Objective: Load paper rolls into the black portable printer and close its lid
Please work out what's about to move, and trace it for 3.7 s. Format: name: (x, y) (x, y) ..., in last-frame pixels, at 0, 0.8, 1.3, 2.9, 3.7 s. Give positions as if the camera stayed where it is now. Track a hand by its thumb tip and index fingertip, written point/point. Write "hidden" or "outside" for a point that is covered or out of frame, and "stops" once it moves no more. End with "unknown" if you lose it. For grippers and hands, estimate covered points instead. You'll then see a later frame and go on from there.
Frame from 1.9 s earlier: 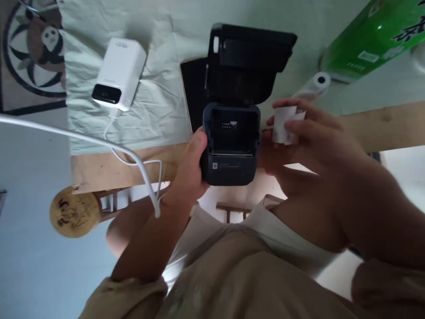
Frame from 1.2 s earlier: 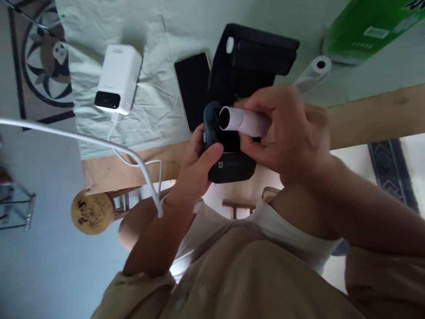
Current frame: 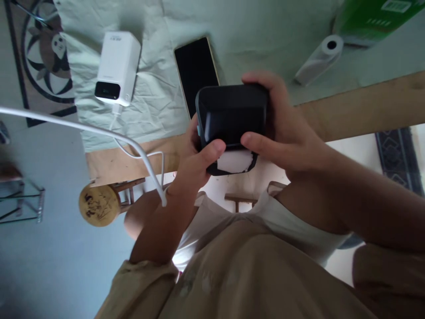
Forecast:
thin white paper roll: (234, 159) (226, 164) (240, 128) (359, 54) (368, 55)
thick white paper roll: (319, 60) (319, 60) (319, 60) (319, 60) (260, 109)
left hand: (220, 132)/(218, 109) (196, 112)/(209, 122) (217, 122)/(223, 120) (206, 119)/(216, 110) (219, 125)/(222, 112)
right hand: (239, 141)/(236, 81) (237, 156)/(228, 94) (269, 100)/(264, 99) (344, 73)/(381, 13) (254, 120)/(236, 98)

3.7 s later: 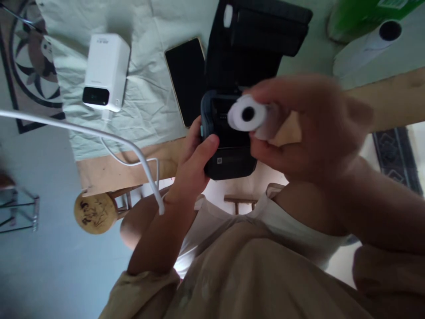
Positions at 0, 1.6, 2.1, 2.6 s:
thick white paper roll: (255, 116) (235, 172) (236, 170) (232, 170)
left hand: (213, 131)/(217, 117) (227, 145)/(217, 120) (195, 126)/(214, 126) (194, 118)/(209, 127)
right hand: (250, 126)/(229, 103) (244, 147)/(235, 101) (238, 148)/(236, 95) (243, 158)/(235, 111)

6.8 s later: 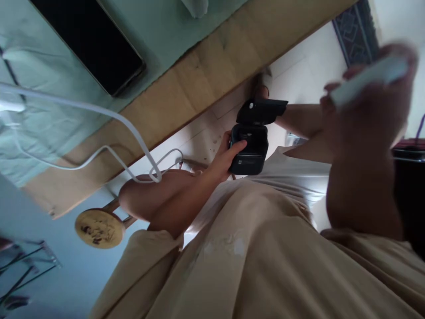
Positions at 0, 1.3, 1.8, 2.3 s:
thin white paper roll: (369, 80) (252, 148) (257, 164) (254, 163)
left hand: (247, 136)/(239, 135) (254, 152)/(239, 134) (257, 152)/(243, 132) (236, 128)/(246, 135)
right hand: (359, 67)/(361, 38) (276, 143)/(277, 137) (261, 146)/(257, 122) (262, 152)/(262, 121)

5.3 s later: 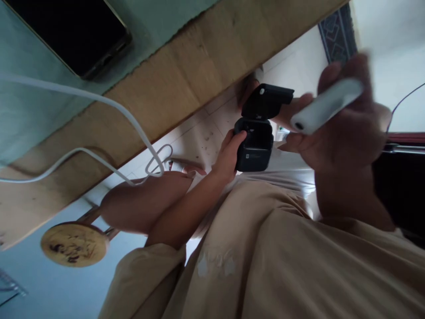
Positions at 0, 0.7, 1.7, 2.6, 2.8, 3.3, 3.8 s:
black portable printer: (254, 144) (253, 142) (263, 141) (260, 140) (260, 145) (258, 148) (256, 149)
thick white paper roll: (327, 105) (266, 128) (264, 159) (262, 149) (263, 145) (262, 151) hidden
left hand: (246, 127)/(245, 133) (252, 129)/(247, 129) (269, 147)/(253, 128) (242, 122)/(252, 131) (257, 130)/(254, 133) (261, 137)/(254, 136) (262, 141)/(256, 139)
right hand: (327, 107)/(340, 54) (263, 136)/(263, 124) unknown

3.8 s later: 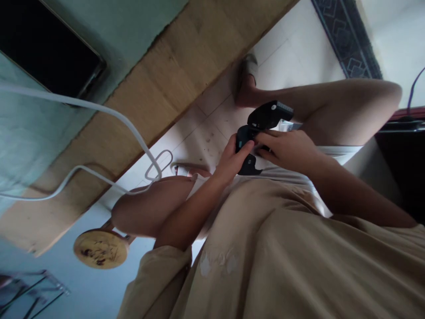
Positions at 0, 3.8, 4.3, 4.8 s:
black portable printer: (250, 147) (253, 140) stops
thin white paper roll: hidden (258, 141) (260, 156) (260, 154)
left hand: (254, 138)/(249, 137) (260, 147)/(244, 129) (258, 141)/(244, 125) (237, 122)/(245, 124)
right hand: (259, 149)/(254, 143) (299, 103)/(307, 73) (258, 137)/(252, 114) (266, 136)/(259, 109)

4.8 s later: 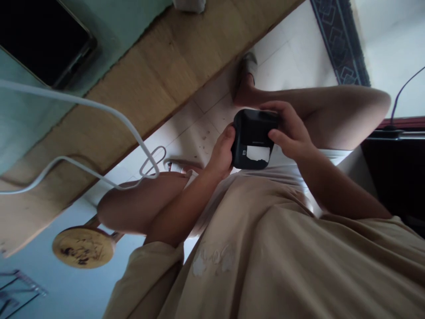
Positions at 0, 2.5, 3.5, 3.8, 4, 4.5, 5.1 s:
black portable printer: (254, 138) (249, 144) (247, 145) (250, 145) (249, 145) (253, 142) (254, 144)
thick white paper roll: (189, 5) hidden (266, 132) (262, 131) (255, 135) (257, 144) (254, 161)
left hand: (236, 120)/(244, 123) (231, 125)/(244, 135) (236, 129)/(239, 134) (239, 129)/(241, 133) (239, 130)/(241, 133) (259, 147)/(245, 129) (243, 133)/(246, 130)

